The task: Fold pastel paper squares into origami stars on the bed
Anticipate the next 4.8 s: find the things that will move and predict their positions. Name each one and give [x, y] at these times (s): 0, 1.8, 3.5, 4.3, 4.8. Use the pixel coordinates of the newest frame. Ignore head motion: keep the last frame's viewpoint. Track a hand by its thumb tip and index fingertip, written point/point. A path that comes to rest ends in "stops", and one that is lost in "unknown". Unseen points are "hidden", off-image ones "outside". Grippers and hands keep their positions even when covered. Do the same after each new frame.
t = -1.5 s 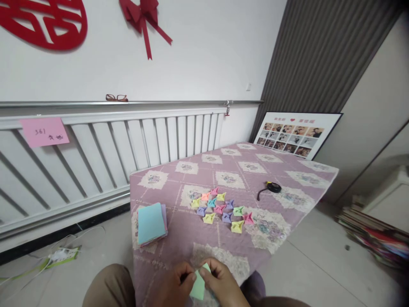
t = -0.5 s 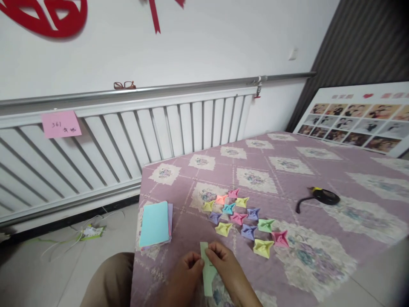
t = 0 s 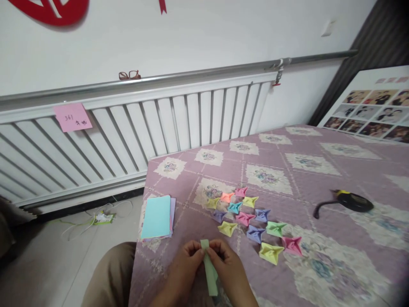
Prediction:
light green origami paper: [210, 269] [209, 248] [217, 282] [211, 284] [206, 282]
right hand: [207, 248]/[207, 250] [211, 253]/[211, 255] [214, 247]/[214, 258] [210, 256]/[210, 258] [207, 256]/[205, 254]

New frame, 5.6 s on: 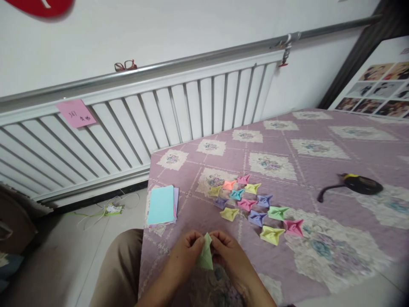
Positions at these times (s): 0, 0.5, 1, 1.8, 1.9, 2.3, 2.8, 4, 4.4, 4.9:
light green origami paper: [206, 253] [208, 253] [207, 261] [210, 255] [209, 254] [205, 261] [207, 256] [199, 238] [198, 224] [198, 232]
right hand: [208, 236]/[207, 242] [206, 238]/[208, 245] [210, 239]/[211, 248] [210, 236]/[211, 246] [209, 236]/[211, 246] [206, 241]/[214, 251] [209, 240]/[214, 249] [210, 238]/[214, 247] [204, 238]/[207, 247] [207, 238]/[208, 241]

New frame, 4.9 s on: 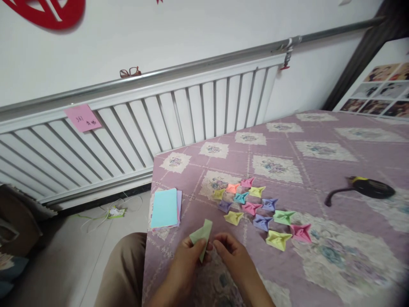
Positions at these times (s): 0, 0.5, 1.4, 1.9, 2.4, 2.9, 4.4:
light green origami paper: [202, 236] [209, 245] [206, 245] stops
left hand: [207, 237]/[207, 240] [212, 243]/[213, 247] [208, 240]/[210, 247] [206, 238]/[206, 251] [205, 235]/[207, 253] [204, 232]/[206, 249] [220, 253]/[219, 262]
right hand: [211, 242]/[212, 246] [212, 240]/[215, 248] [216, 244]/[217, 240] [214, 247]/[212, 242] [214, 248]/[212, 243] [215, 248]/[212, 245] [218, 249]/[218, 255]

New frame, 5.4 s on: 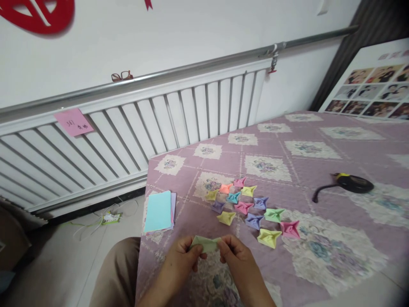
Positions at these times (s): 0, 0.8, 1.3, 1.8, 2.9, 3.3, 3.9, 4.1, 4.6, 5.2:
light green origami paper: [206, 244] [198, 228] [195, 229] [194, 233] [197, 235] [196, 234] [197, 235] [197, 235] stops
left hand: [204, 244]/[204, 250] [212, 236]/[212, 241] unknown
right hand: [218, 239]/[220, 252] [211, 235]/[213, 248] [206, 239]/[211, 250] [205, 242]/[208, 252] [207, 245]/[208, 254] [206, 246]/[207, 256] [205, 248]/[210, 258] [207, 248]/[210, 259] [210, 251]/[213, 261] [209, 248]/[211, 258]

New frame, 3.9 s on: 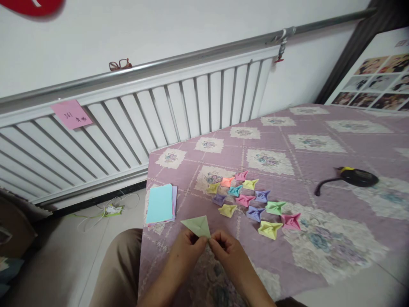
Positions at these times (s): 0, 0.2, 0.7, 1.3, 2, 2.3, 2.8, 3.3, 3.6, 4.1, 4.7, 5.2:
light green origami paper: [199, 227] [199, 227] [200, 232] [201, 229] [195, 226] [195, 224] [195, 243] [182, 287] outside [172, 300] [166, 277] [163, 306]
left hand: [207, 238]/[209, 238] [209, 239]/[207, 241] [209, 245]/[210, 247] [212, 240]/[209, 242] [212, 233]/[208, 236] [212, 230]/[206, 232] [198, 262]/[202, 265] [175, 291]/[170, 298] [160, 298]/outside [163, 278]/[161, 288] [164, 255]/[168, 263] [159, 273]/[166, 276]
right hand: [207, 239]/[212, 248] [209, 239]/[212, 249] [212, 241]/[214, 251] [210, 239]/[213, 248] [210, 239]/[210, 247] [208, 239]/[209, 249] [205, 241]/[205, 230] [176, 272]/[182, 274] [172, 298]/[179, 300] [181, 306]/[189, 302] [163, 296]/[175, 303] [165, 295]/[176, 302]

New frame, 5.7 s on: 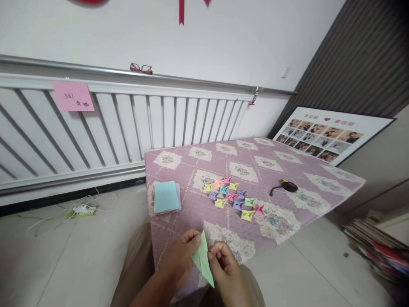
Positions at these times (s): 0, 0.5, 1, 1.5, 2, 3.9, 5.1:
light green origami paper: [203, 259] [203, 263] [201, 265] [200, 266] [202, 252] [201, 251] [196, 253]
left hand: [205, 236]/[200, 244] [204, 237]/[200, 245] [203, 239]/[199, 247] [202, 241]/[199, 248] [197, 272]/[205, 256] unknown
right hand: [207, 251]/[212, 259] [208, 255]/[209, 262] [205, 256]/[209, 264] [208, 268]/[196, 272] [211, 264]/[206, 269] [205, 233]/[207, 245] [199, 238]/[199, 244]

